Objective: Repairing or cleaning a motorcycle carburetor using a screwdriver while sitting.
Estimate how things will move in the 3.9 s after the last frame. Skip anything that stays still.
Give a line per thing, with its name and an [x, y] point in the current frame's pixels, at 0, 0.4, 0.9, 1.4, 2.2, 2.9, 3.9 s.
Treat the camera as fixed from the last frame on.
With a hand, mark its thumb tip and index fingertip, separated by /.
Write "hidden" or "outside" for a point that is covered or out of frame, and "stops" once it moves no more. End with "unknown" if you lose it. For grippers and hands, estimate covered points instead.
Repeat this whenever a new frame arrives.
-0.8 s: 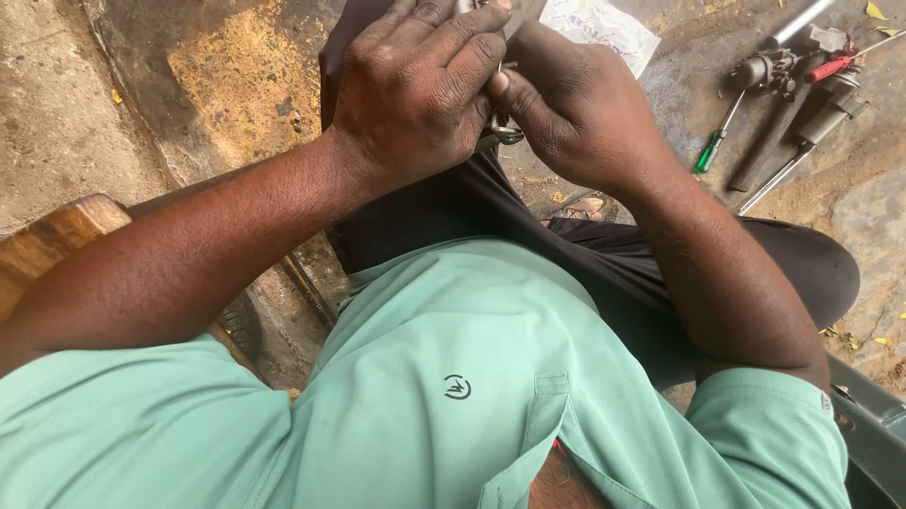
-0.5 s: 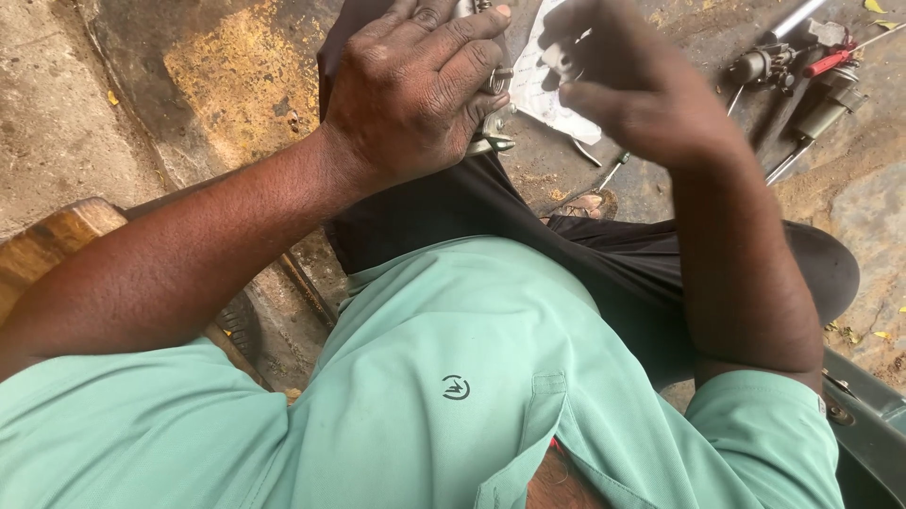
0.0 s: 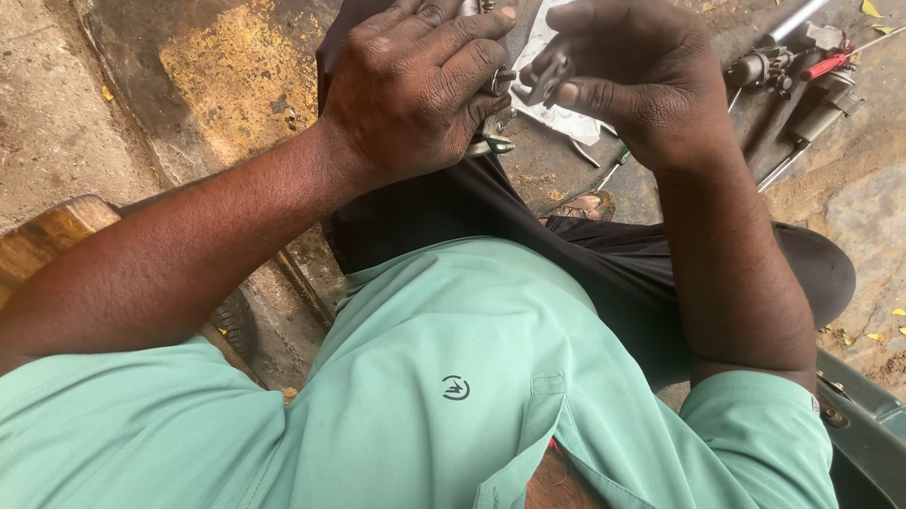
metal carburetor body: [487, 82] [485, 83] [485, 85] [485, 82] [477, 83] [452, 89] [451, 92]
small metal bracket plate: [549, 78] [531, 85] [530, 81] [528, 77] [521, 45] [498, 56] hidden
left hand: [496, 99]/[489, 61] [495, 97]/[493, 57] [497, 97]/[500, 45] [494, 94]/[499, 43] [501, 69]/[491, 46] [482, 78]/[474, 47] [478, 53]/[476, 37]
right hand: [560, 91]/[558, 46] [539, 79]/[531, 61] [543, 68]/[533, 42] [539, 65]/[534, 41] [524, 70]/[522, 19] [496, 110]/[513, 36] [476, 54]/[489, 18]

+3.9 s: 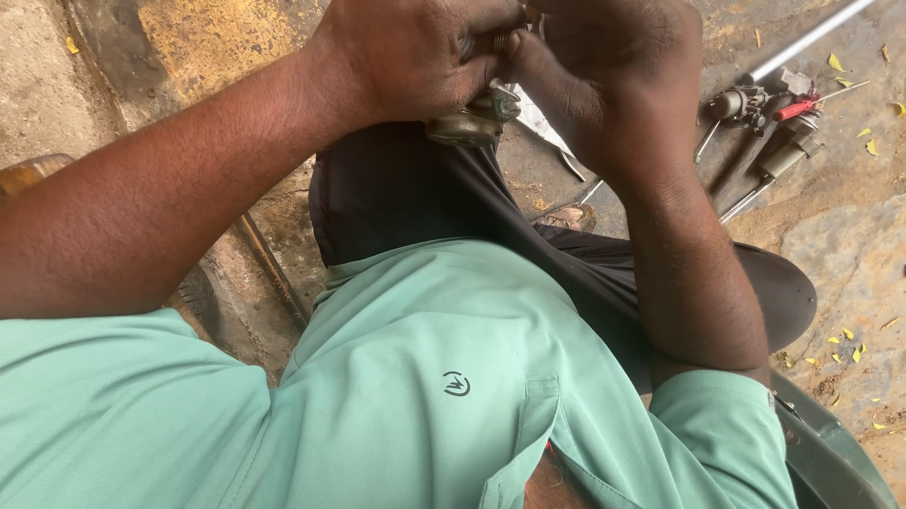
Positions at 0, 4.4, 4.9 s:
metal carburetor body: [478, 85] [599, 49] [594, 48]
left hand: [507, 49]/[507, 32] outside/[601, 19] outside/[610, 26]

